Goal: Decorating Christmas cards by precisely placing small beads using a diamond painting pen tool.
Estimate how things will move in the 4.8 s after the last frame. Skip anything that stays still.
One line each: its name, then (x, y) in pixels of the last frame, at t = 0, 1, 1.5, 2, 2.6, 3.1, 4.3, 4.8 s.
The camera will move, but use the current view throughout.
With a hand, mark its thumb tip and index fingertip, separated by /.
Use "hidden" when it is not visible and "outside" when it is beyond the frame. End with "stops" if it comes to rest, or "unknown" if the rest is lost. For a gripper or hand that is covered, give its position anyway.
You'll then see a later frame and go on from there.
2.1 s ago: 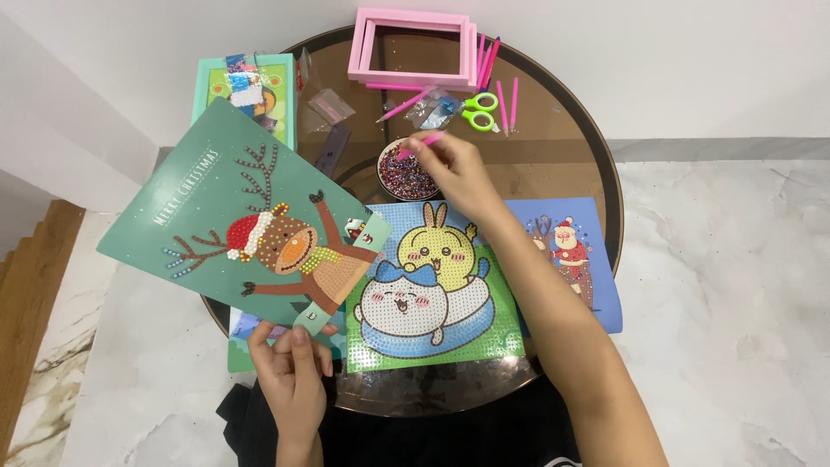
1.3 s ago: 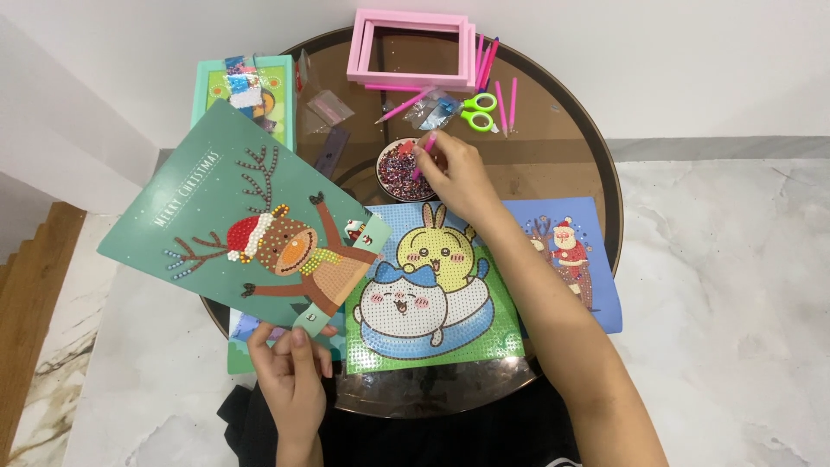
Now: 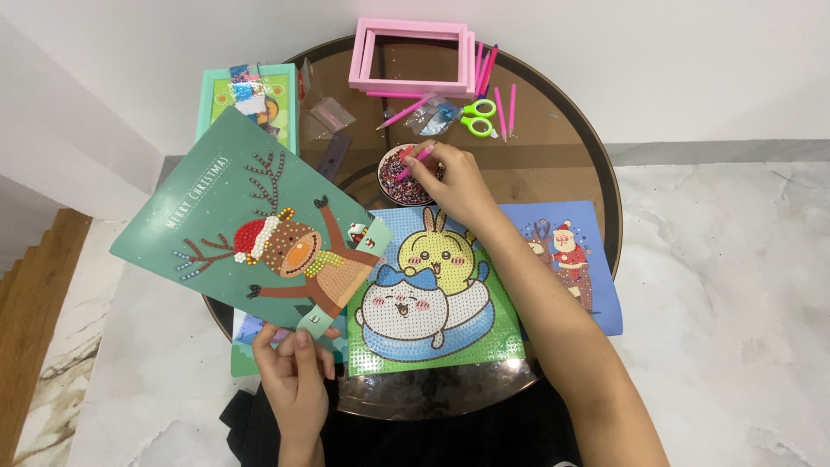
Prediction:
green reindeer Christmas card: (250, 223) (248, 222) (248, 222) (248, 222) (248, 222) (264, 234) (233, 268) (249, 255)
pink diamond painting pen: (416, 162) (419, 160) (427, 158) (431, 155) (432, 151) (437, 166) (433, 149) (441, 145)
left hand: (304, 336)/(287, 317) (302, 336)/(288, 317) (303, 335)/(288, 318) (301, 334)/(289, 317) (301, 336)/(288, 319) (315, 350)/(296, 331) (304, 363)/(284, 352) (309, 358)/(291, 342)
right hand: (408, 165)/(410, 165) (414, 160)/(413, 163) (422, 156)/(420, 163) (427, 153)/(425, 157) (428, 148)/(424, 151) (435, 173)/(435, 166) (424, 163)/(424, 157) (433, 151)/(431, 150)

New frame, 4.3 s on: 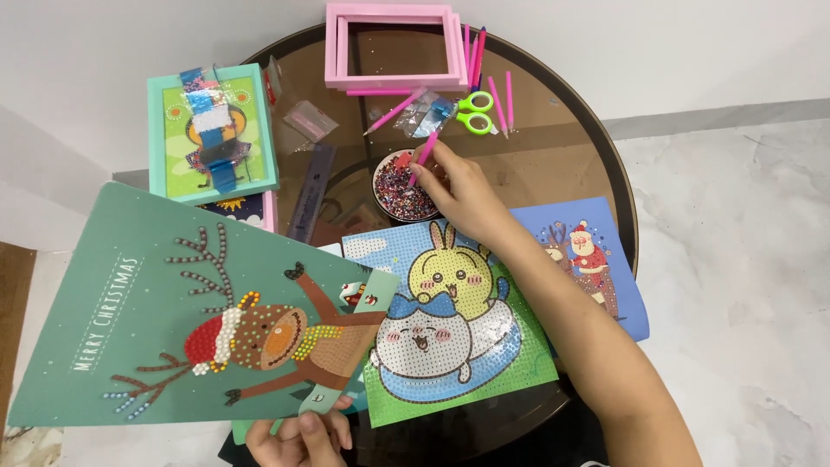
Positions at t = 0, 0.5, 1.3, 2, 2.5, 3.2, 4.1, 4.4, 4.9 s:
green reindeer Christmas card: (201, 315) (219, 299) (371, 266) (396, 278) (399, 280) (398, 279) (391, 276) (318, 264) (359, 287)
pink diamond painting pen: (425, 153) (435, 148) (420, 290) (414, 326) (416, 332) (411, 338) (456, 324) (527, 186) (513, 147)
left hand: (301, 415)/(275, 404) (306, 409)/(283, 393) (351, 387)/(339, 356) (359, 397)/(363, 370) (358, 396)/(364, 370) (358, 395)/(367, 371) (349, 389)/(346, 356) (313, 386)/(300, 348) (313, 392)/(311, 346)
right hand: (416, 171)/(415, 162) (426, 156)/(423, 155) (398, 311)/(387, 303) (386, 332)/(378, 325) (388, 340)/(381, 334) (386, 343)/(372, 345) (422, 325)/(413, 325) (520, 193)/(521, 161) (501, 157)/(489, 130)

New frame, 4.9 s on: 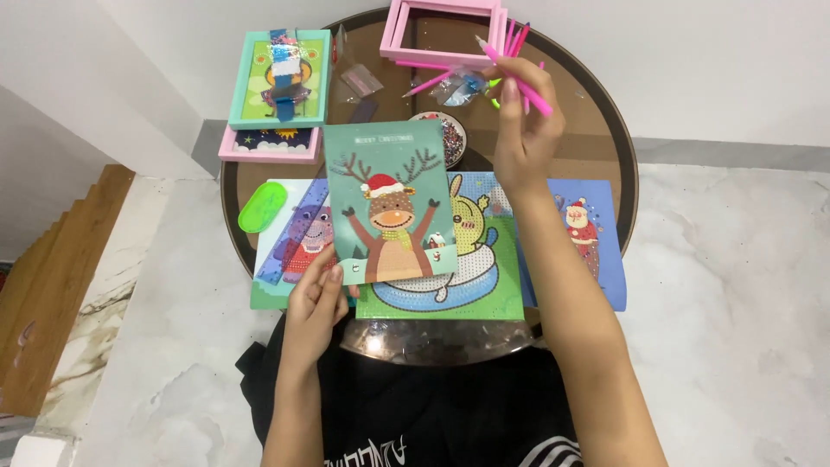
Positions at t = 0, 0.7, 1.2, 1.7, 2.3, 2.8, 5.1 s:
green reindeer Christmas card: (388, 202) (413, 217) (412, 216) (413, 216) (420, 219) (421, 219) (414, 221)
pink diamond painting pen: (515, 77) (496, 85) (491, 86) (480, 93) (488, 102) stops
left hand: (337, 271)/(342, 243) (353, 279)/(356, 249) (355, 279)/(358, 249) (356, 279)/(358, 248) (359, 282)/(363, 251) (361, 285)/(364, 251) unknown
right hand: (506, 84)/(498, 60) (488, 90)/(478, 68) (483, 90)/(475, 73) (473, 98)/(463, 83) (479, 103)/(471, 89) (482, 104)/(474, 91) (474, 105)/(466, 94)

